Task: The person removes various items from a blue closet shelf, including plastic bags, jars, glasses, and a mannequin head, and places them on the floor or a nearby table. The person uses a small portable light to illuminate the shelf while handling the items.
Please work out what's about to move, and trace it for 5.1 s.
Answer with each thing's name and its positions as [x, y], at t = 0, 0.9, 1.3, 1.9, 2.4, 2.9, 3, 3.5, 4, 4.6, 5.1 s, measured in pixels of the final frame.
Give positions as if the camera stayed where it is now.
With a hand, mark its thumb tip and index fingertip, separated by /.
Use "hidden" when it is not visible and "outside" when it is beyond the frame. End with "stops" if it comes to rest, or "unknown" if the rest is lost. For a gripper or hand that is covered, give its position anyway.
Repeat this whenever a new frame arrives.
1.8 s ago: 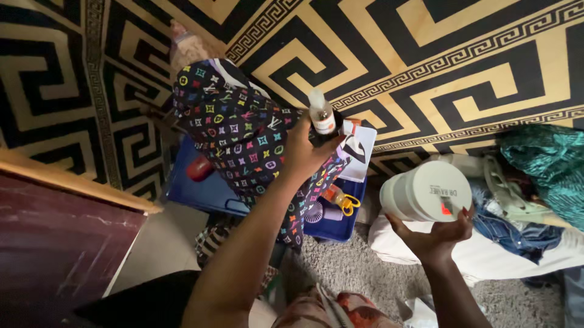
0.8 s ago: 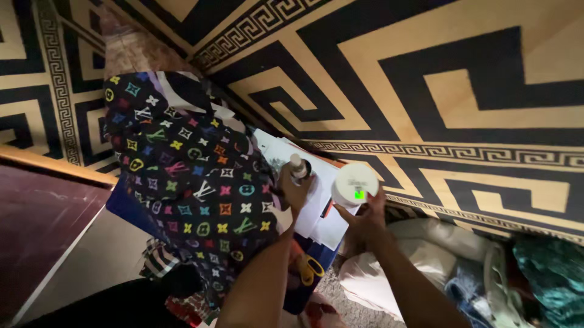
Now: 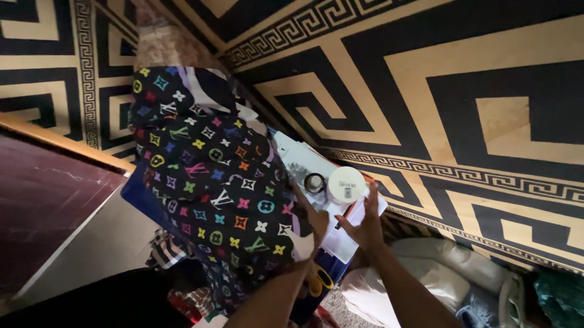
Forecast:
black bundle with colorful monogram print: [212, 173] [195, 185] [135, 177] [137, 236] hidden hidden hidden hidden hidden hidden hidden
left hand: [322, 217]/[296, 193] [169, 144]/[162, 141] [85, 140]/[85, 125] [198, 222]/[201, 223] outside unknown
right hand: [337, 217]/[370, 188] [235, 256]/[242, 224] [213, 283]/[211, 249] [245, 314]/[245, 297] outside unknown

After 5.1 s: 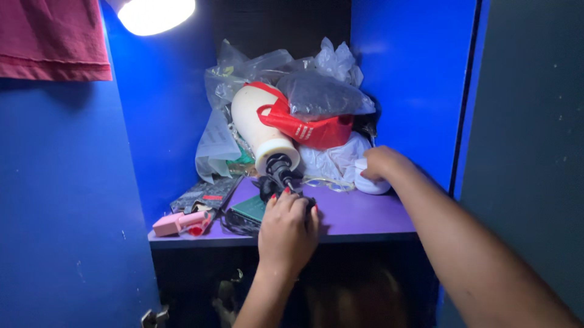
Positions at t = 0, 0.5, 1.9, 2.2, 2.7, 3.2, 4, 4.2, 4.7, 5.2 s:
white cream jar: [370, 177] [353, 163] [235, 295] [249, 284] [275, 289] [280, 320] outside outside outside outside
clear eyeglasses: [330, 184] [330, 184] [330, 184] [326, 170] [281, 213] [252, 292] [201, 308] [210, 305] [239, 311] [228, 324]
green booklet with black hair bundle: [254, 210] [254, 210] [254, 210] [254, 210] [254, 210] [254, 210] [266, 230] [283, 214] [331, 181] [347, 174]
left hand: [316, 207]/[307, 200] [317, 208]/[304, 202] outside/[201, 254] [252, 314]/[222, 248] [270, 284]/[264, 262] [249, 276]/[272, 277] [189, 298]/[209, 288] [199, 297]/[213, 286] [230, 301]/[243, 295] [219, 316]/[232, 306]
right hand: [360, 174]/[366, 159] [365, 147]/[363, 147] [350, 184]/[345, 170] [344, 177]/[331, 165] [314, 216]/[294, 204] [281, 296]/[265, 266] [286, 252]/[266, 227] [302, 220]/[290, 201] [342, 190]/[339, 169] [344, 175]/[331, 164]

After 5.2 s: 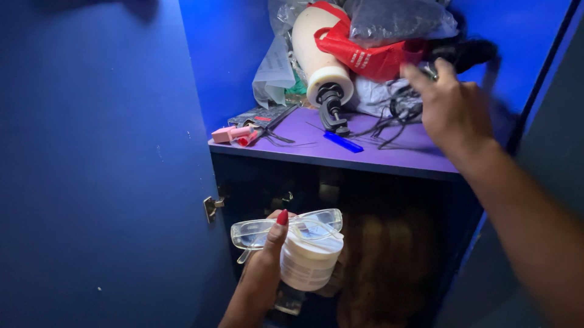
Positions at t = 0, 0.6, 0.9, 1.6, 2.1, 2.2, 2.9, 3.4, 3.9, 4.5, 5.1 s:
white cream jar: [310, 257] [309, 261] [308, 258] [305, 266] outside outside hidden hidden hidden hidden hidden
clear eyeglasses: [287, 230] [286, 235] [286, 231] [283, 236] [244, 314] outside hidden hidden hidden hidden hidden
green booklet with black hair bundle: [424, 87] [381, 126] [395, 141] [450, 130] [423, 162] [394, 190] hidden hidden hidden hidden hidden
blue rat-tail comb: [343, 142] [343, 142] [343, 142] [419, 135] [409, 171] [385, 220] hidden hidden hidden hidden hidden
left hand: [279, 222]/[289, 215] [278, 224]/[299, 227] [278, 220]/[300, 222] [274, 227]/[300, 233] [223, 312]/[264, 295] outside unknown
right hand: [420, 87]/[404, 74] [382, 165]/[371, 162] [382, 194]/[385, 167] [463, 144]/[472, 134] [460, 174]/[473, 168] [428, 204]/[441, 202] outside unknown

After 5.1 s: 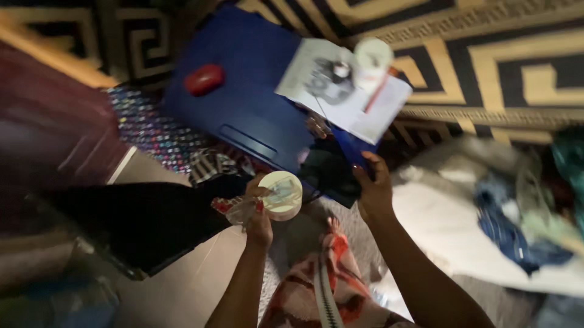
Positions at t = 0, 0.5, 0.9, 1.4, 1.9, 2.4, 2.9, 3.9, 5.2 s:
white cream jar: [280, 195] [254, 165] [255, 131] [245, 90] [238, 99] [238, 99] [238, 99] hidden hidden
clear eyeglasses: [258, 202] [242, 179] [248, 140] [247, 110] [251, 113] [240, 116] [241, 110] hidden hidden
green booklet with black hair bundle: [328, 171] [284, 135] [284, 130] [274, 121] [274, 121] [274, 121] [274, 121] hidden hidden
blue rat-tail comb: [349, 148] [292, 111] [285, 109] [278, 103] [278, 103] [278, 103] [278, 103] hidden hidden
left hand: [262, 203]/[266, 193] [245, 176]/[249, 170] [256, 139]/[257, 135] [252, 105]/[245, 96] [253, 111]/[233, 108] [249, 120]/[229, 121] [223, 110]/[211, 126] outside unknown
right hand: [354, 169]/[361, 155] [304, 130]/[309, 119] [303, 138]/[313, 126] [307, 177]/[310, 168] [297, 191]/[295, 190] [309, 197]/[307, 192] [341, 224]/[340, 218] outside unknown

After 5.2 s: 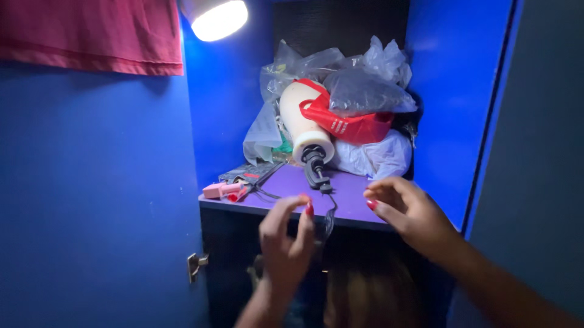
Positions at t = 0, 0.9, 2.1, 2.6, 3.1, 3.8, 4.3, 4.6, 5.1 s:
beige mannequin head with clamp: [304, 117] [295, 110] [361, 79] [409, 141] [428, 262] hidden hidden hidden hidden
left hand: [308, 209]/[307, 202] [314, 186]/[294, 182] [310, 183]/[287, 178] [299, 177]/[281, 164] outside/[329, 320] outside unknown
right hand: [374, 205]/[371, 190] [312, 163]/[330, 155] [406, 156]/[398, 162] [465, 307]/[437, 277] outside outside unknown

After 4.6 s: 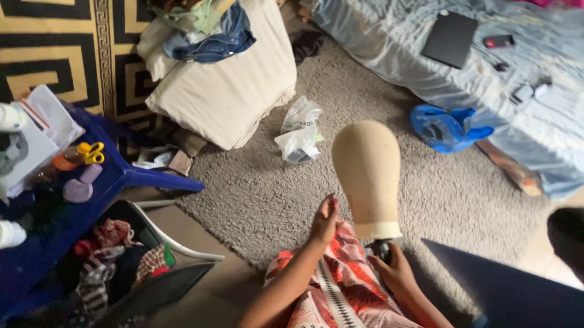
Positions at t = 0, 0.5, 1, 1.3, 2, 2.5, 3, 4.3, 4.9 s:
beige mannequin head with clamp: [367, 173] [329, 107] [318, 103] [318, 103] [318, 103] hidden hidden hidden hidden
left hand: [337, 201]/[334, 191] [285, 171]/[294, 167] [282, 164]/[299, 164] [289, 152]/[315, 154] [531, 266]/[555, 321] outside unknown
right hand: [369, 254]/[376, 244] [324, 162]/[335, 159] [329, 193]/[331, 191] [369, 193]/[364, 191] outside outside unknown

